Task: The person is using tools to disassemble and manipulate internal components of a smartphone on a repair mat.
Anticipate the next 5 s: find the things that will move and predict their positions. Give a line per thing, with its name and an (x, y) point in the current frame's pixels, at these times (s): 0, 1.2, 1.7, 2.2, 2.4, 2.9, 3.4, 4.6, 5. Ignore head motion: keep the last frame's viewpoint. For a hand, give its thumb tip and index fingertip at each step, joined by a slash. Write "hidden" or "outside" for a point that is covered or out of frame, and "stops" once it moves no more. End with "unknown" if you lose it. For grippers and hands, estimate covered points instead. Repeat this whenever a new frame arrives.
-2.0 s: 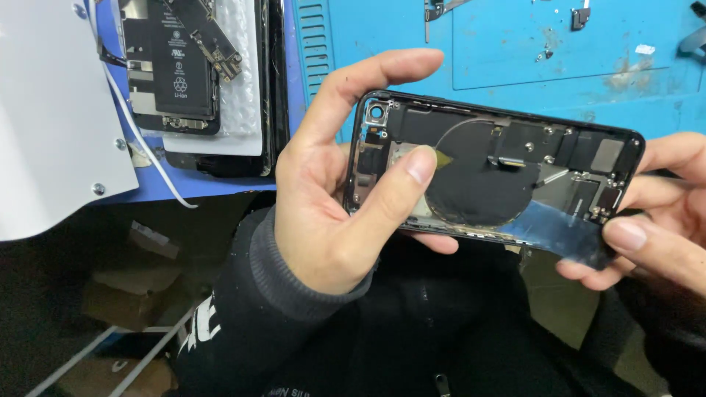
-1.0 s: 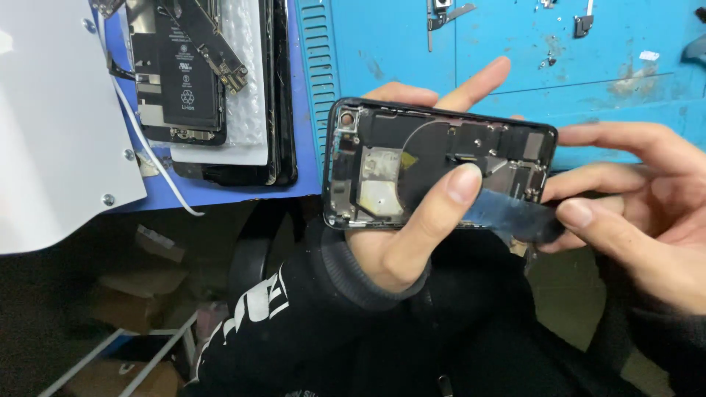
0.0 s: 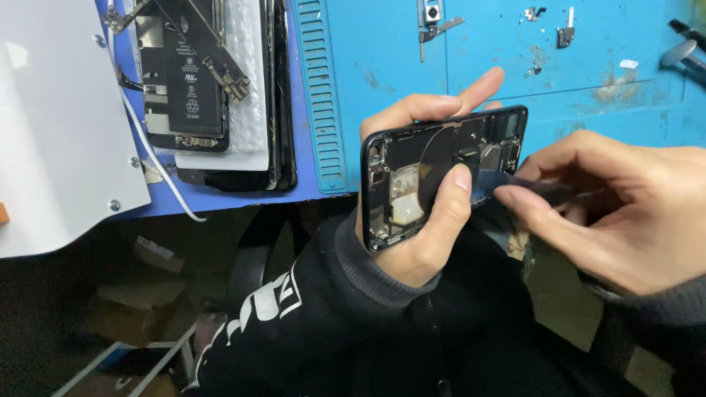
open black smartphone housing: (443, 173) (456, 175) (459, 178) (457, 178) (459, 176) (466, 181) (467, 181) (457, 176) (464, 180)
thin flexible metal pry strip: (516, 189) (502, 178) (499, 170) (493, 167) (495, 165) (510, 172) (513, 175) stops
left hand: (460, 170)/(441, 117) (472, 181)/(456, 128) (477, 186)/(466, 131) (473, 185)/(466, 130) (472, 183)/(468, 128) (474, 188)/(474, 138) (475, 188)/(482, 129) (476, 183)/(469, 132) (479, 186)/(480, 140)
right hand: (507, 195)/(521, 180) (510, 186)/(537, 173) (506, 181)/(527, 165) (508, 177)/(503, 142) (505, 176)/(507, 143) (513, 185)/(519, 148) (513, 194)/(536, 162) (508, 189)/(510, 150) (511, 186)/(517, 157)

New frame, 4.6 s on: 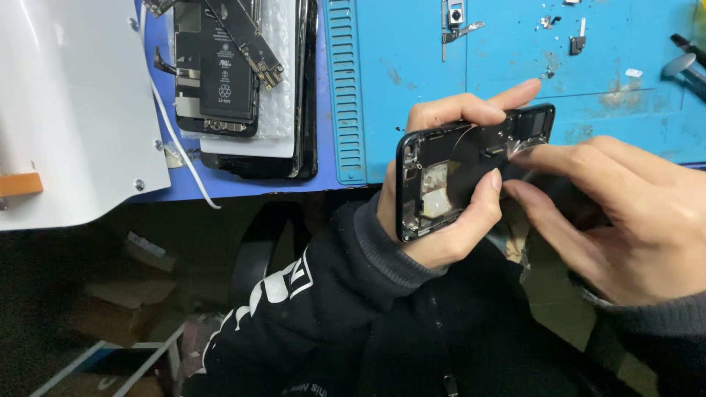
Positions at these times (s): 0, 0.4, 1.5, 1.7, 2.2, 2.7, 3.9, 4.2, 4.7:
thin flexible metal pry strip: (522, 174) (525, 173) (523, 176) (524, 172) (526, 170) (526, 168) (549, 165) (555, 160) (561, 155)
left hand: (489, 177)/(487, 127) (492, 180)/(497, 135) (498, 175)/(495, 128) (508, 178)/(501, 127) (510, 178)/(503, 134) (513, 181)/(502, 132) (511, 199)/(491, 134) (520, 222)/(488, 133) (520, 222)/(487, 137)
right hand: (517, 184)/(522, 147) (520, 182)/(527, 154) (528, 195)/(540, 172) (531, 190)/(542, 167) (532, 188)/(541, 167) (537, 180)/(547, 161) (541, 163)/(547, 149) (537, 155)/(544, 151) (533, 153)/(539, 149)

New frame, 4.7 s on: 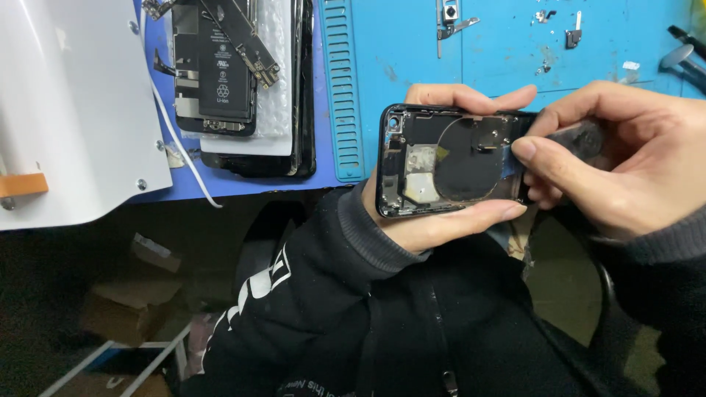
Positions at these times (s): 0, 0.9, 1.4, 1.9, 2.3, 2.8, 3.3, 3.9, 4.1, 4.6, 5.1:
open black smartphone housing: (466, 159) (469, 162) (469, 160) (464, 158) (458, 155) (455, 150) (453, 151) (450, 144) (444, 124) (441, 127) (445, 139)
thin flexible metal pry strip: (555, 143) (555, 140) (556, 140) (555, 140) (554, 153) (560, 169) (563, 163) (558, 156) (554, 143) (558, 154) (565, 158)
left hand: (512, 209)/(478, 125) (506, 203)/(478, 127) (509, 203)/(479, 125) (511, 208)/(483, 124) (501, 211)/(492, 98) (474, 135)/(486, 124) (476, 138)/(483, 124) (478, 142)/(477, 120) (464, 123)/(464, 106) (458, 129)/(453, 103) (463, 148)/(448, 111)
right hand: (526, 142)/(533, 138) (526, 140)/(532, 136) (525, 141)/(532, 135) (526, 145)/(533, 136) (539, 159)/(545, 144) (536, 172)/(544, 156) (535, 163)/(553, 156) (534, 155)/(550, 145) (531, 150)/(548, 138) (528, 162)/(526, 176) (535, 161)/(534, 176)

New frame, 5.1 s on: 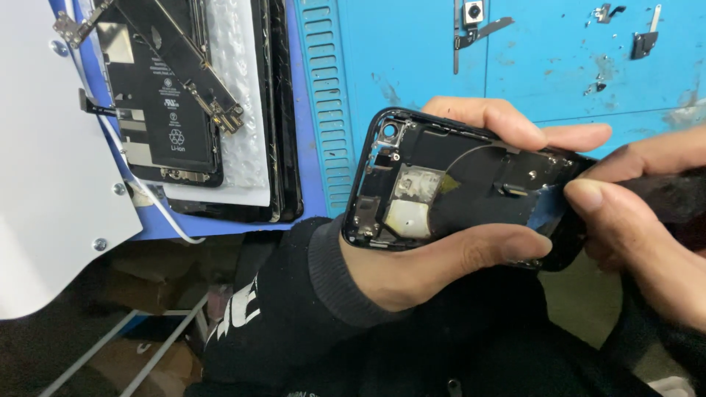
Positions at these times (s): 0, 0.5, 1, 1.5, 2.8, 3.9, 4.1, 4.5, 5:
open black smartphone housing: (470, 192) (469, 192) (464, 196) (480, 197) (490, 204) (488, 204) (483, 196) (483, 199) (477, 200)
thin flexible metal pry strip: (623, 191) (627, 185) (623, 190) (563, 204) (564, 225) (558, 206) (552, 203) (565, 210) (586, 211)
left hand: (493, 206)/(478, 154) (523, 247)/(497, 182) (527, 259)/(498, 186) (529, 279)/(491, 167) (539, 283)/(493, 164) (539, 278)/(489, 161) (539, 276)/(489, 157) (537, 274)/(490, 157) (534, 278)/(479, 161)
right hand: (583, 191)/(578, 205) (584, 187)/(575, 205) (584, 193)/(579, 213) (593, 200)/(591, 198) (600, 218)/(593, 213) (590, 209)/(625, 195) (589, 206)/(626, 192) (595, 213)/(631, 196) (631, 198)/(616, 189)

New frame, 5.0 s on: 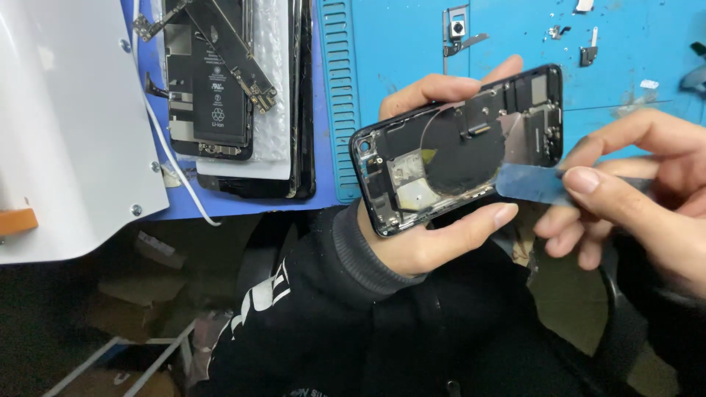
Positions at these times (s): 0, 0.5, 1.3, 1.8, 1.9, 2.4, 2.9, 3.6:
open black smartphone housing: (459, 149) (450, 127) (491, 139) (486, 150) (466, 142) (411, 134) (434, 143) (467, 146)
thin flexible metal pry strip: (552, 185) (562, 168) (619, 152) (608, 116) (621, 116) (635, 175) (528, 122) (509, 109)
left hand: (506, 210)/(458, 116) (453, 203)/(421, 106) (504, 251)/(436, 113) (416, 118)/(523, 111) (401, 111)/(505, 84) (332, 123)/(454, 104) (366, 139)/(471, 105) (418, 158)/(479, 120)
right hand: (583, 168)/(573, 166) (583, 162)/(577, 138) (564, 130)/(544, 139) (541, 103)/(534, 110) (545, 119)/(552, 89) (617, 175)/(647, 204) (577, 107)/(582, 96) (563, 75)/(551, 73)

